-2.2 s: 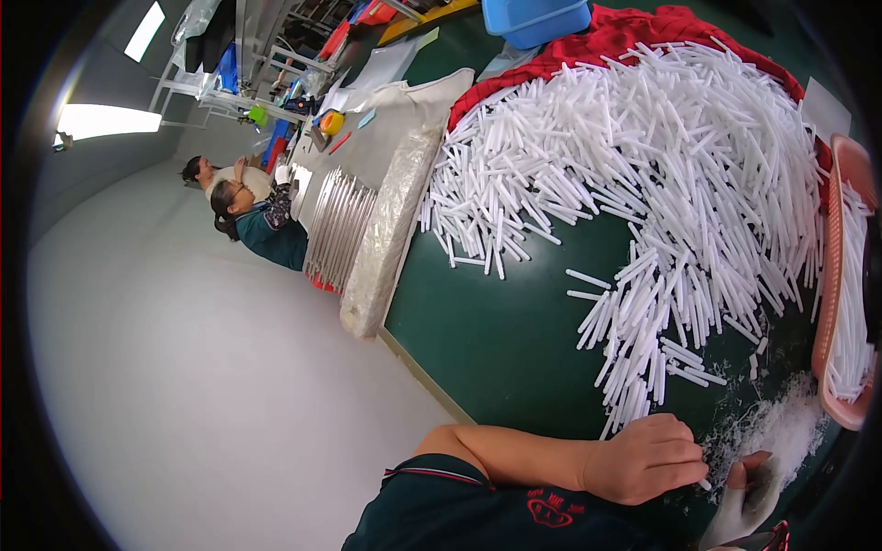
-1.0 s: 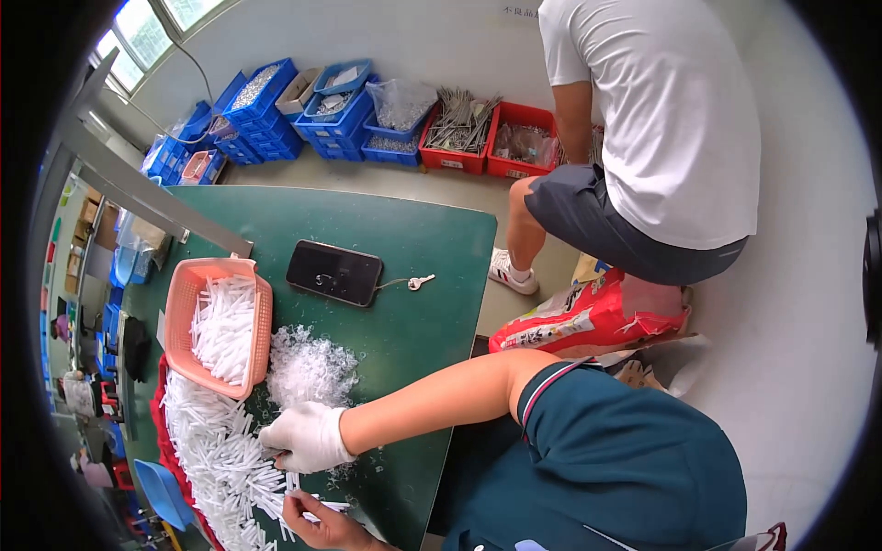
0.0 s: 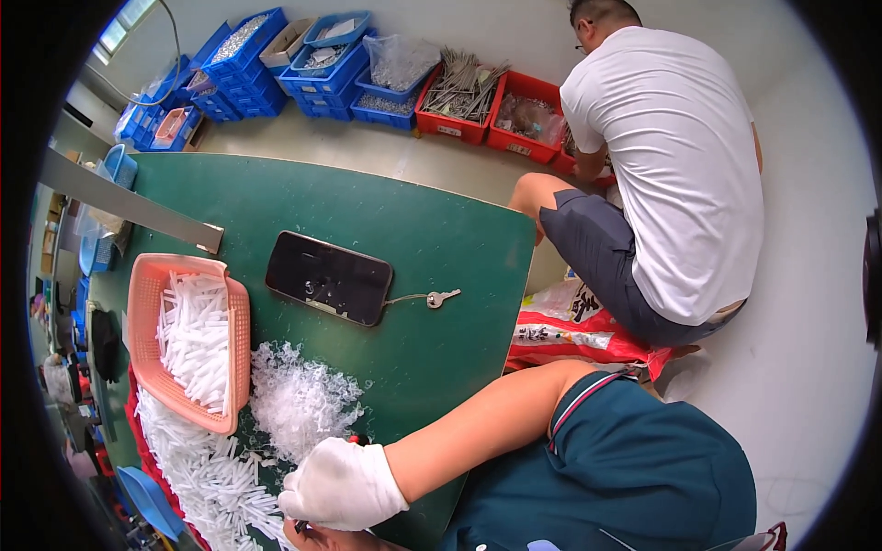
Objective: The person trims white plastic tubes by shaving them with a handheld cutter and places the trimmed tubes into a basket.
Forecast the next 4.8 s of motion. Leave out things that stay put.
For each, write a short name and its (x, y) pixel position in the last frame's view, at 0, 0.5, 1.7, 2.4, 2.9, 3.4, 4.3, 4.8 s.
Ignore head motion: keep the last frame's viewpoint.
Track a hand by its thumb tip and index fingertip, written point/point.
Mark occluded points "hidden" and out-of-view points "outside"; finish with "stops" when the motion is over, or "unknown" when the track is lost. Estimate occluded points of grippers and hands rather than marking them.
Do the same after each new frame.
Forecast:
red-handled cutter: (356, 441) (358, 439) (297, 503) (319, 471) (319, 476) (320, 476) (322, 456) (357, 460)
white plastic tube: hidden hidden (290, 503) (313, 482) (324, 484) (326, 483) (318, 480) (308, 476)
left hand: (301, 515)/(295, 517) (309, 518)/(301, 519) (306, 511)/(292, 509) (325, 488)/(310, 481) (328, 487)/(313, 490) (329, 486)/(315, 490) (325, 483)/(314, 488) (318, 489)/(310, 488)
right hand: (321, 514)/(317, 499) (326, 509)/(319, 497) (317, 504)/(310, 488) (323, 488)/(311, 464) (324, 496)/(324, 471) (326, 494)/(326, 472) (326, 485)/(333, 466) (298, 461)/(316, 455)

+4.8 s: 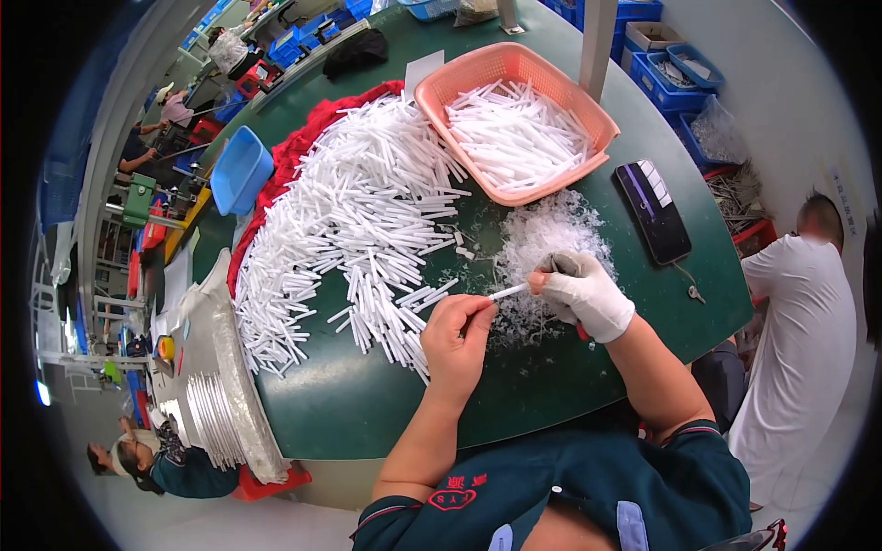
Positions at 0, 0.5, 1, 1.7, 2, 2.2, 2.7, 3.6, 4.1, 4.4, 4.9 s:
red-handled cutter: (575, 320) (568, 343) (569, 346) (552, 284) (522, 290) (525, 293) (519, 296) (567, 289) (590, 286) (595, 295) (553, 267)
white plastic tube: (507, 292) (489, 300) (493, 294) (494, 305) (507, 311) (511, 314) (506, 316) (487, 301) (485, 297) (489, 300) (488, 288)
left hand: (490, 308)/(487, 301) (483, 303)/(487, 291) (445, 295)/(456, 287) (494, 309)/(511, 307) (508, 317)/(528, 315) (508, 318)/(528, 319) (502, 319)/(524, 321) (483, 311)/(486, 313) (486, 319)/(486, 310) (493, 320)/(492, 316) (490, 304)/(495, 298)
right hand: (534, 275)/(539, 287) (517, 307)/(520, 317) (521, 302)/(522, 314) (524, 295)/(535, 285) (519, 308)/(522, 279) (517, 310)/(524, 282) (512, 313)/(522, 289) (504, 317)/(520, 305) (507, 311)/(524, 294) (507, 309)/(527, 301) (528, 280)/(531, 272)

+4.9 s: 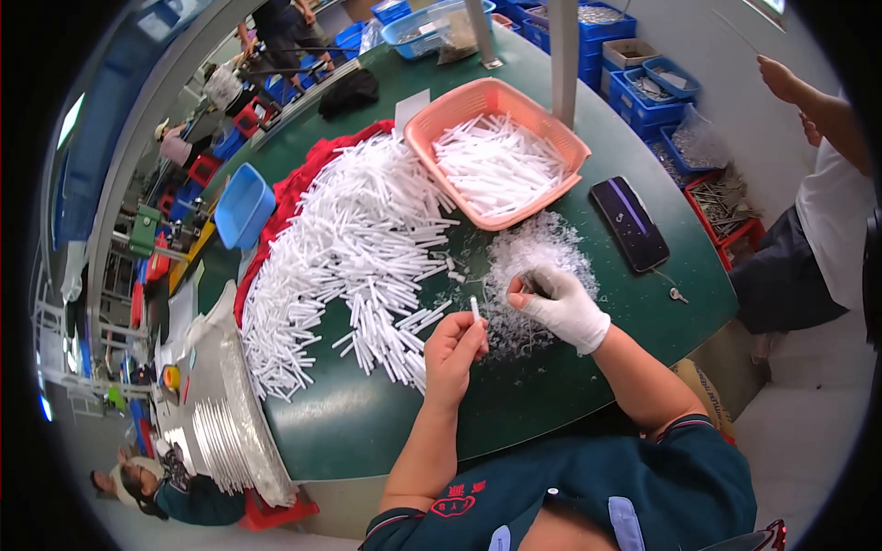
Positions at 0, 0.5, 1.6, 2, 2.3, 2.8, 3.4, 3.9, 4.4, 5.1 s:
red-handled cutter: (532, 287) (555, 332) (555, 332) (539, 240) (527, 335) (478, 292) (469, 291) (463, 307) (493, 308) (546, 321)
white plastic tube: (475, 311) (496, 321) (545, 261) (514, 161) hidden hidden hidden hidden hidden hidden
white plastic tube: hidden hidden hidden hidden hidden (429, 311) (424, 317) (421, 317) (454, 322) (504, 281)
left hand: (478, 325)/(482, 320) (484, 335)/(482, 311) (454, 321)/(448, 305) (423, 331)/(425, 318) (423, 330)/(427, 319) (421, 337)/(426, 327) (420, 327)/(421, 316) (428, 322)/(419, 303) (462, 331)/(457, 307) (462, 328)/(459, 320)
right hand: (511, 300)/(513, 293) (512, 299)/(516, 297) (541, 258)/(538, 276) (519, 166)/(521, 171) (487, 274)/(487, 279) (469, 299)/(466, 291) (462, 295)/(456, 287) (459, 316)/(463, 307) (483, 315)/(485, 310) (521, 259)/(525, 265)

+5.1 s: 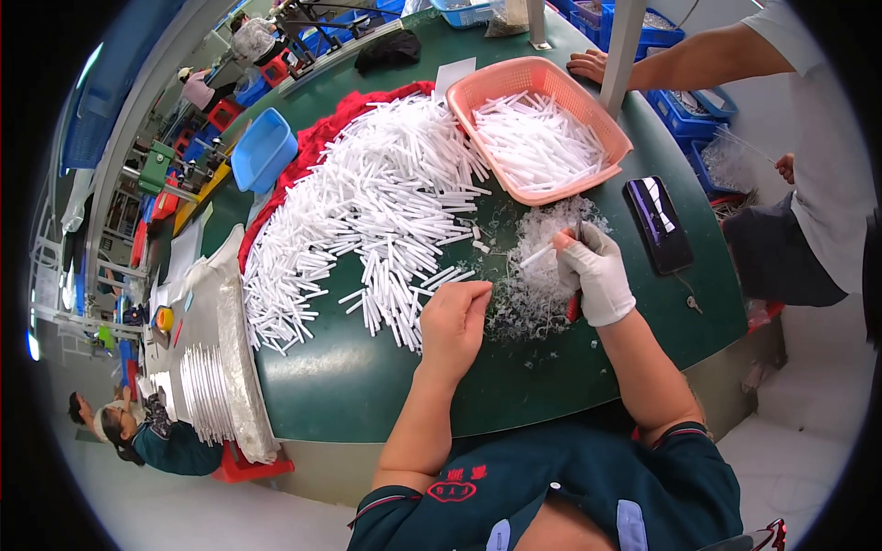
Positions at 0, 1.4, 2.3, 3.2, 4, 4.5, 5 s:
red-handled cutter: (573, 303) (541, 342) (518, 298) (519, 297) (535, 282) (539, 280) (541, 277)
white plastic tube: (537, 255) (507, 285) (505, 302) (506, 302) (503, 295) stops
left hand: (486, 296)/(485, 288) (507, 298)/(504, 269) (498, 304)/(497, 297) (494, 305)/(499, 297) (510, 306)/(510, 299) stops
right hand: (559, 235)/(560, 242) (528, 265)/(532, 278) (505, 310)/(526, 299) (508, 306)/(532, 299) (516, 294)/(516, 287) stops

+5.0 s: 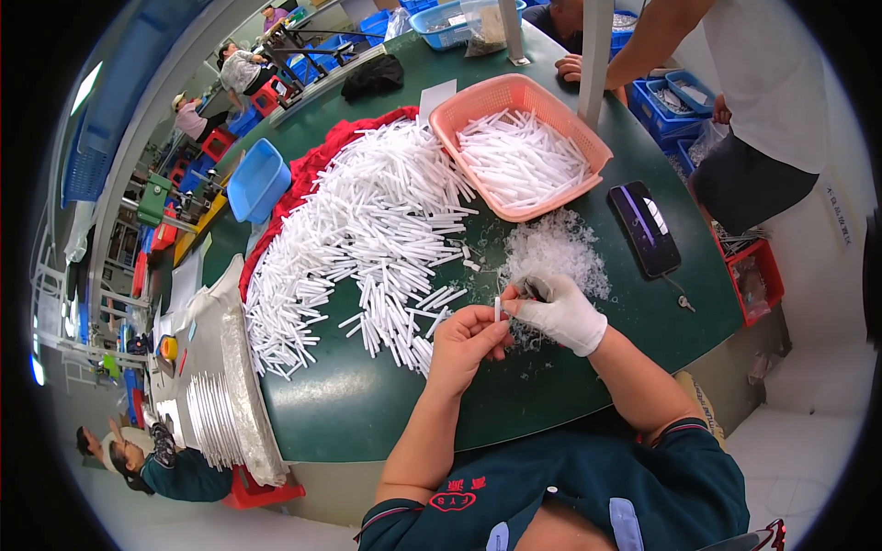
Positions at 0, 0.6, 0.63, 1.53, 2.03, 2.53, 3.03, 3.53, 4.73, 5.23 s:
red-handled cutter: (529, 291) (536, 287) (539, 284) (508, 299) (512, 298) (518, 296) (511, 297) stops

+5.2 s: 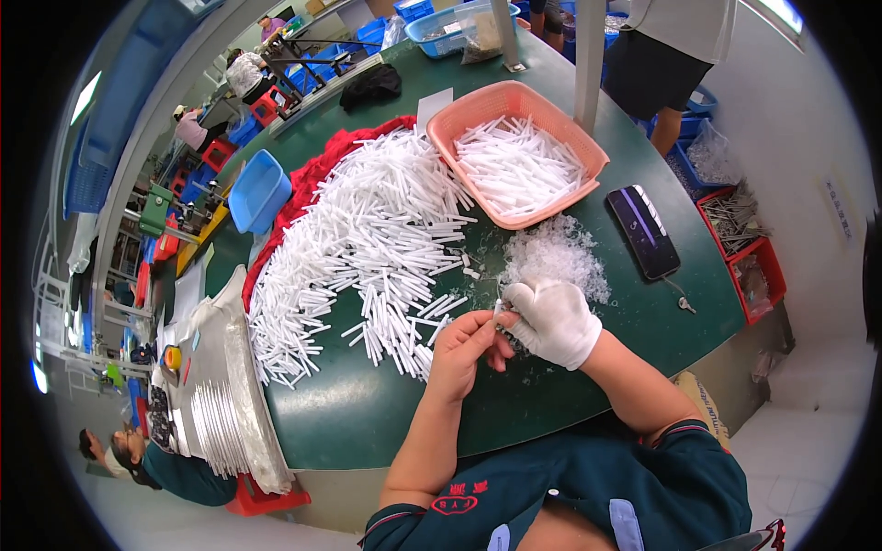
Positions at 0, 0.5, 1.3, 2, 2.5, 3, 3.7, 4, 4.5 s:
red-handled cutter: (507, 306) (503, 319) (507, 306) (567, 330) (564, 334) (561, 335) (546, 344) (524, 306) (512, 318)
left hand: (492, 324)/(510, 318) (484, 323)/(495, 318) (501, 329)/(500, 317) (493, 325)/(490, 314) (500, 331)/(492, 313) unknown
right hand: (506, 314)/(518, 301) (505, 325)/(515, 326) (504, 316)/(521, 305) (535, 266)/(533, 289) (515, 294)/(517, 295) (516, 289)/(520, 296) (504, 310)/(509, 308) (505, 320)/(513, 313) (502, 342)/(516, 310)

